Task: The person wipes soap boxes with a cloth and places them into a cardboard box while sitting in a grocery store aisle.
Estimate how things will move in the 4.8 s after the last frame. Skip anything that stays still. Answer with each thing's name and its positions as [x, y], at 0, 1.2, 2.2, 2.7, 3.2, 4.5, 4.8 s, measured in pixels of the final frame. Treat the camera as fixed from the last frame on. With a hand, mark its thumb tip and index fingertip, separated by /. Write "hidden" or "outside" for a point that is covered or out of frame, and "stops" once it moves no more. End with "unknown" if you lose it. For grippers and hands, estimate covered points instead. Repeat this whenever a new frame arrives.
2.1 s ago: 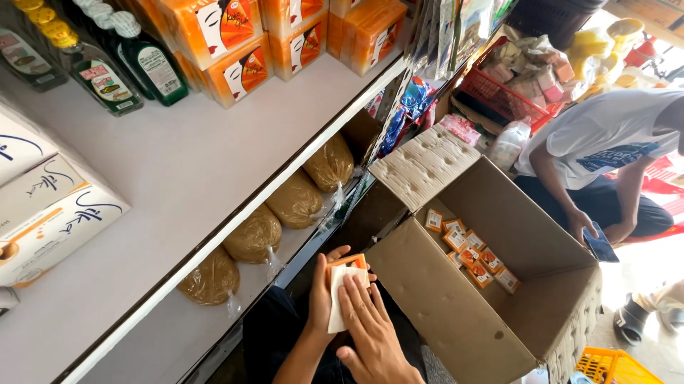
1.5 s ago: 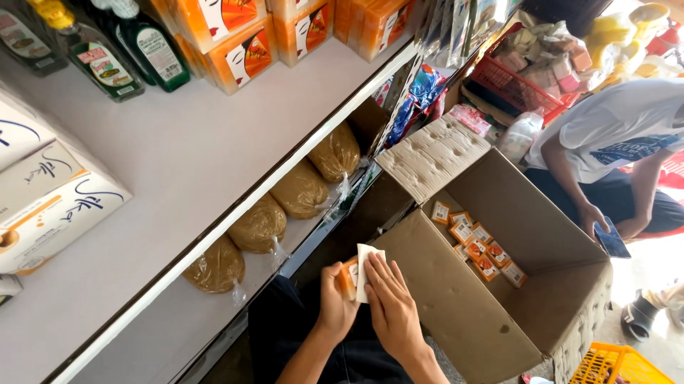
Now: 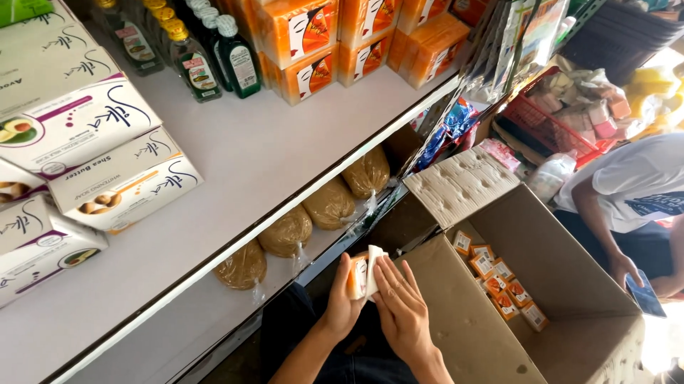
white wiping cloth: [374, 267] [381, 294] [418, 279] [394, 313] [387, 296] [398, 298] [402, 301]
small orange soap box: [358, 276] [373, 293] [383, 287] [365, 286] [355, 296] [374, 324] [374, 285]
left hand: [345, 260]/[378, 250] [388, 296]/[385, 303] [387, 272]/[394, 277] [385, 288]/[388, 275] [358, 278]/[389, 279] [399, 318]/[411, 301] [391, 286]/[406, 279]
right hand: [371, 297]/[370, 270] [388, 303]/[381, 283] [423, 290]/[425, 274] [397, 316]/[394, 293] [389, 314]/[387, 290] [408, 316]/[402, 293] [399, 323]/[402, 296]

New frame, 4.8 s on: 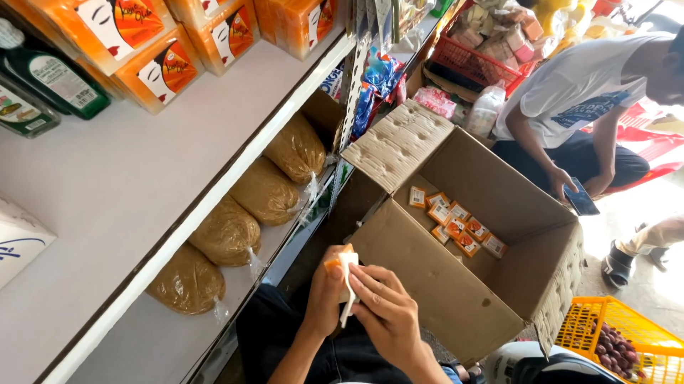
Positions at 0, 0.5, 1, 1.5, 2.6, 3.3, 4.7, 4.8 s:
white wiping cloth: [348, 284] [368, 296] [358, 268] [375, 265] [363, 292] [346, 295] [338, 279] [352, 264]
small orange soap box: [338, 263] [350, 267] [349, 297] [357, 291] [454, 263] [454, 263] hidden hidden
small orange soap box: hidden hidden hidden hidden hidden hidden [230, 115] [235, 181]
left hand: [336, 271]/[354, 257] [369, 289]/[336, 241] [337, 287]/[370, 283] [354, 275]/[369, 275] [485, 243]/[474, 242] [325, 173]/[307, 160] [262, 112]/[221, 106] [211, 192]/[195, 190]
right hand: [350, 306]/[347, 279] [369, 289]/[363, 266] [362, 280]/[354, 264] [385, 275]/[378, 266] [374, 310]/[377, 317] [356, 291]/[350, 299] [353, 277]/[350, 274] [366, 266]/[362, 258]

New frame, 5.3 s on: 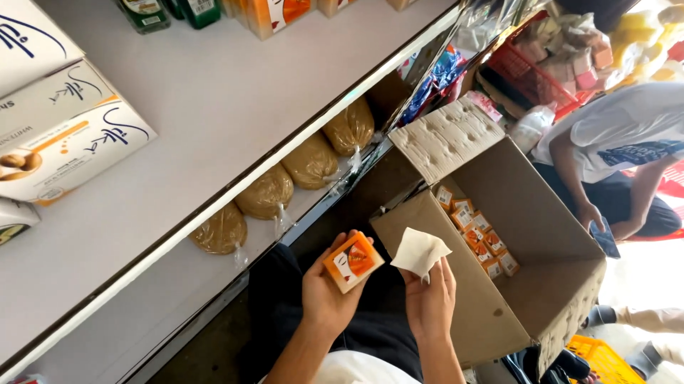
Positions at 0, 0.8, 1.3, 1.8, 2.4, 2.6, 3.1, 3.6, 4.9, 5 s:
white wiping cloth: [419, 253] [369, 265] [361, 252] [371, 255] [380, 237] [365, 240] [365, 244] [383, 237] [384, 262] [378, 263]
small orange soap box: [354, 261] [363, 247] [376, 243] [354, 251] [352, 245] [373, 236] [359, 256] [356, 260] [373, 236] [365, 239]
left hand: [330, 252]/[343, 236] [328, 234]/[373, 231] [321, 221]/[378, 229] [315, 222]/[364, 232] [324, 208]/[368, 218] [338, 216]/[363, 238] [351, 231]/[366, 208] [323, 218]/[360, 227] [356, 237]/[347, 219] [373, 242]/[363, 222]
right hand: [437, 259]/[426, 244] [359, 328]/[363, 268] [351, 329]/[351, 260] [358, 322]/[363, 261] [356, 300]/[368, 242] [358, 309]/[355, 245] [355, 273]/[356, 259] [385, 243]/[381, 243] [394, 251]/[400, 240] [382, 264]/[385, 253]

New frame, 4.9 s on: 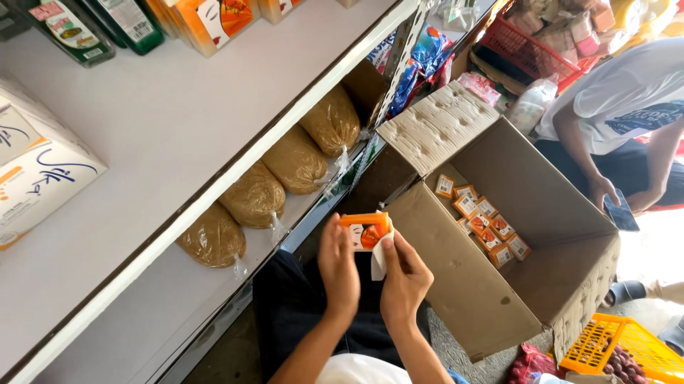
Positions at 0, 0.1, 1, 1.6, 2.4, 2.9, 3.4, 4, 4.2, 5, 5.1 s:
white wiping cloth: [379, 257] [372, 259] [360, 233] [368, 229] [374, 230] [395, 239] [376, 227] [374, 237] [395, 239] [431, 302] [433, 301]
small orange soap box: [366, 231] [356, 236] [359, 241] [365, 238] [360, 236] [361, 226] [357, 228] [365, 229] [384, 247] [444, 237] [450, 233]
left hand: [347, 235]/[339, 218] [363, 239]/[354, 219] [340, 233]/[365, 226] [344, 219]/[374, 215] [347, 220]/[380, 222] [329, 204]/[365, 206] [330, 203]/[363, 196] [345, 206]/[389, 214] [370, 223]/[400, 248] [460, 232]/[457, 230] [463, 226]/[460, 224]
right hand: [388, 246]/[393, 233] [376, 259]/[378, 248] [354, 265]/[353, 228] [353, 287]/[359, 230] [369, 262]/[367, 228] [405, 239]/[403, 237] [370, 251]/[372, 233] [368, 258]/[370, 242] [399, 254]/[402, 222] [443, 296]/[430, 300] [444, 295]/[432, 300]

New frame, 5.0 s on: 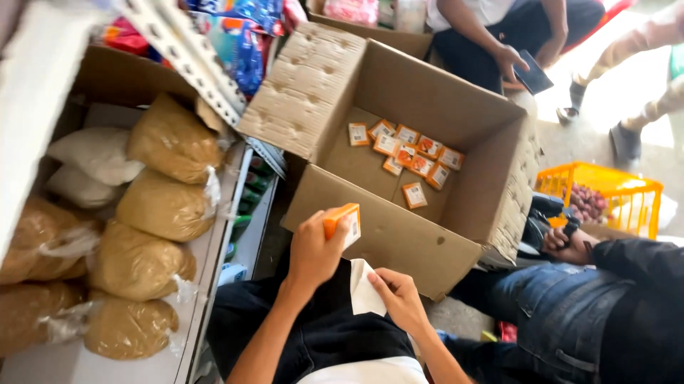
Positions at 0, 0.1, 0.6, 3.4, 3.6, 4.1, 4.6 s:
white wiping cloth: [364, 288] [366, 285] [375, 261] [314, 231] [321, 227] [256, 325] [240, 317]
small orange soap box: [342, 225] [345, 218] [369, 161] [345, 139] stops
small orange soap box: hidden hidden hidden [213, 303] [268, 292] [277, 287] [267, 315]
left hand: [345, 222]/[347, 215] [348, 211]/[350, 205] [347, 164]/[329, 152] [212, 308]/[206, 296] [250, 304]/[262, 271] [245, 298]/[266, 271] [237, 311]/[261, 269]
right hand: [372, 277]/[364, 285] [374, 275]/[367, 283] [381, 250]/[373, 258] [333, 228]/[331, 217] [341, 233]/[338, 217] [278, 362]/[258, 343] outside/[244, 312]

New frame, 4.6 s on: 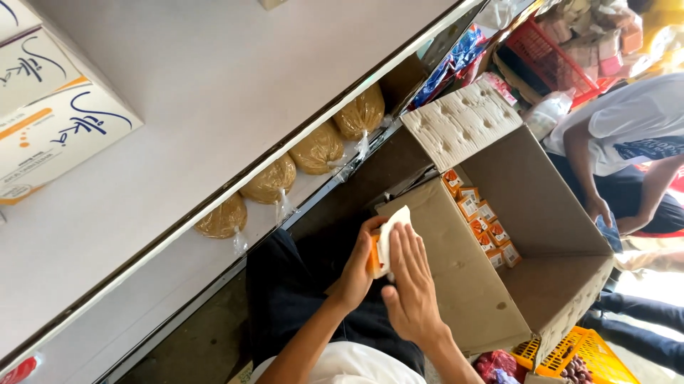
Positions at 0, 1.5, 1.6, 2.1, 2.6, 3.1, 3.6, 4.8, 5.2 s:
white wiping cloth: [391, 236] [412, 212] [408, 219] [408, 236] [431, 240] [433, 262] [456, 273] [441, 241] [441, 236]
small orange soap box: [376, 254] [384, 232] [390, 241] [401, 254] [396, 246] [421, 234] [436, 251] [411, 239] [401, 258]
left hand: [364, 234]/[388, 219] [373, 213]/[402, 215] [383, 217]/[399, 204] [390, 231]/[401, 196] [396, 247]/[395, 228] [418, 223]/[414, 229] [435, 243]/[426, 239] [405, 238]/[430, 235] [392, 232]/[416, 232]
right hand: [383, 293]/[389, 235] [404, 257]/[404, 216] [411, 255]/[402, 223] [412, 254]/[410, 239] [430, 252]/[430, 236] [440, 268]/[442, 256] [455, 282]/[461, 267] [425, 269]/[433, 249] [427, 264]/[433, 245]

